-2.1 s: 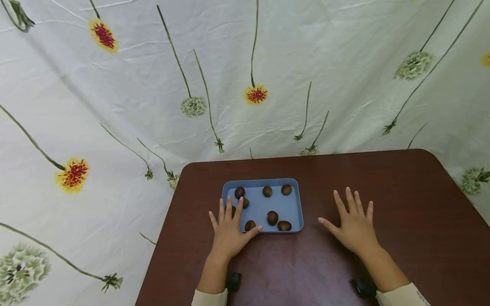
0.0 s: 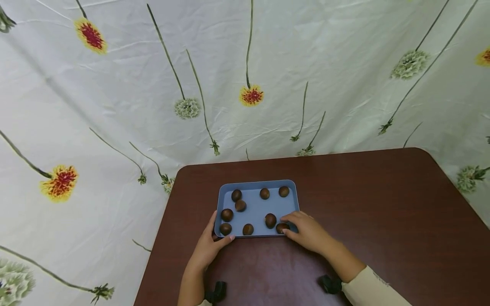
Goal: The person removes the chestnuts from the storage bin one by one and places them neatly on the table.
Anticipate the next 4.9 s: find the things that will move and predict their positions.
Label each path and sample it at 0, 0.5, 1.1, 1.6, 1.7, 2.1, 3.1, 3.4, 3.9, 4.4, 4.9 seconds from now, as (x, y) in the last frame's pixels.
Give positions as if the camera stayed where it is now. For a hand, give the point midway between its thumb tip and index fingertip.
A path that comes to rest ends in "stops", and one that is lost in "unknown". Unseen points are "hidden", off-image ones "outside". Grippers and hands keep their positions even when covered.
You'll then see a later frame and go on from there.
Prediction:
brown chestnut: (283, 229) (283, 228) (282, 226) (284, 220) (286, 218) (293, 210) (311, 206) stops
right hand: (272, 225) (270, 225) (270, 226) (271, 221) (273, 218) (281, 210) (300, 206) (301, 206) (301, 205) (304, 201) (300, 201)

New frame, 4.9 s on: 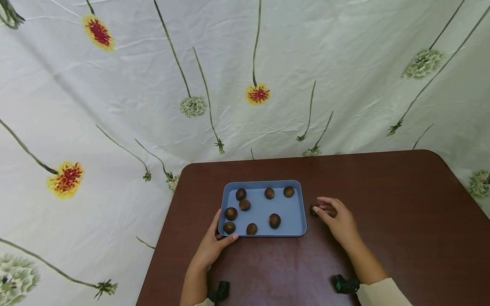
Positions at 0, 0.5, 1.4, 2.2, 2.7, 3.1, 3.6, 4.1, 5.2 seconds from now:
brown chestnut: (275, 221) (275, 221) (275, 221) (274, 221) (275, 221) (275, 221) (278, 215) (290, 211) (331, 205)
right hand: (306, 202) (289, 208) (262, 217) (261, 220) (262, 220) (263, 220) (266, 214) (278, 209) (320, 205)

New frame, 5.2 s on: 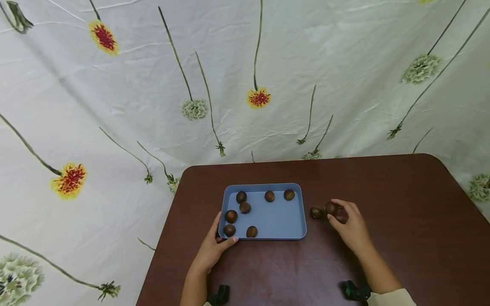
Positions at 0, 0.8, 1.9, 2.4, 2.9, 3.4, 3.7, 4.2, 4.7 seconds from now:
right hand: (320, 208) (321, 211) (320, 210) (324, 204) (312, 202) (293, 201) (285, 199) (278, 196) (275, 197)

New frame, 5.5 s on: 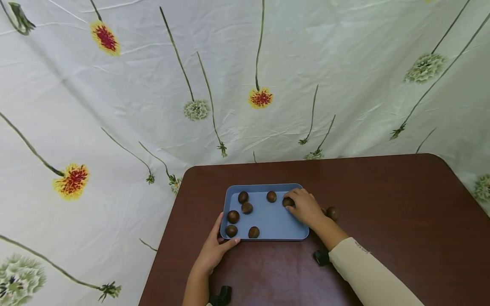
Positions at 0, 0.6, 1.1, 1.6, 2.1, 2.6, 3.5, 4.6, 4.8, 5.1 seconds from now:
brown chestnut: (288, 202) (289, 198) (298, 197) (316, 198) (336, 201) (349, 208) (346, 216) stops
right hand: (274, 202) (277, 197) (285, 196) (303, 195) (322, 198) (335, 206) (334, 214) stops

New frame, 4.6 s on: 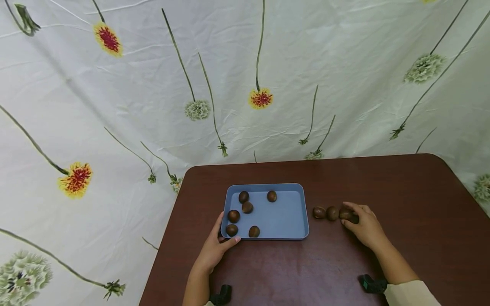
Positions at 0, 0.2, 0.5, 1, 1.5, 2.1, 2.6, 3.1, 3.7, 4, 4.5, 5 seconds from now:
right hand: (333, 212) (333, 212) (333, 210) (332, 199) (313, 197) (286, 198) (270, 197) (263, 194) (262, 195) stops

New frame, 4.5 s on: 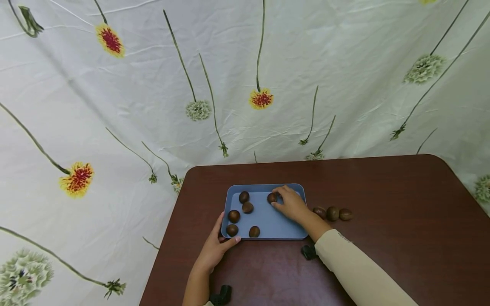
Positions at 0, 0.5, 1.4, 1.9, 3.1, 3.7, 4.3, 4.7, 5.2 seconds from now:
brown chestnut: (273, 198) (272, 199) (275, 195) (285, 194) (347, 203) (361, 210) (360, 214) stops
right hand: (261, 197) (262, 199) (264, 194) (275, 192) (336, 202) (351, 209) (350, 211) stops

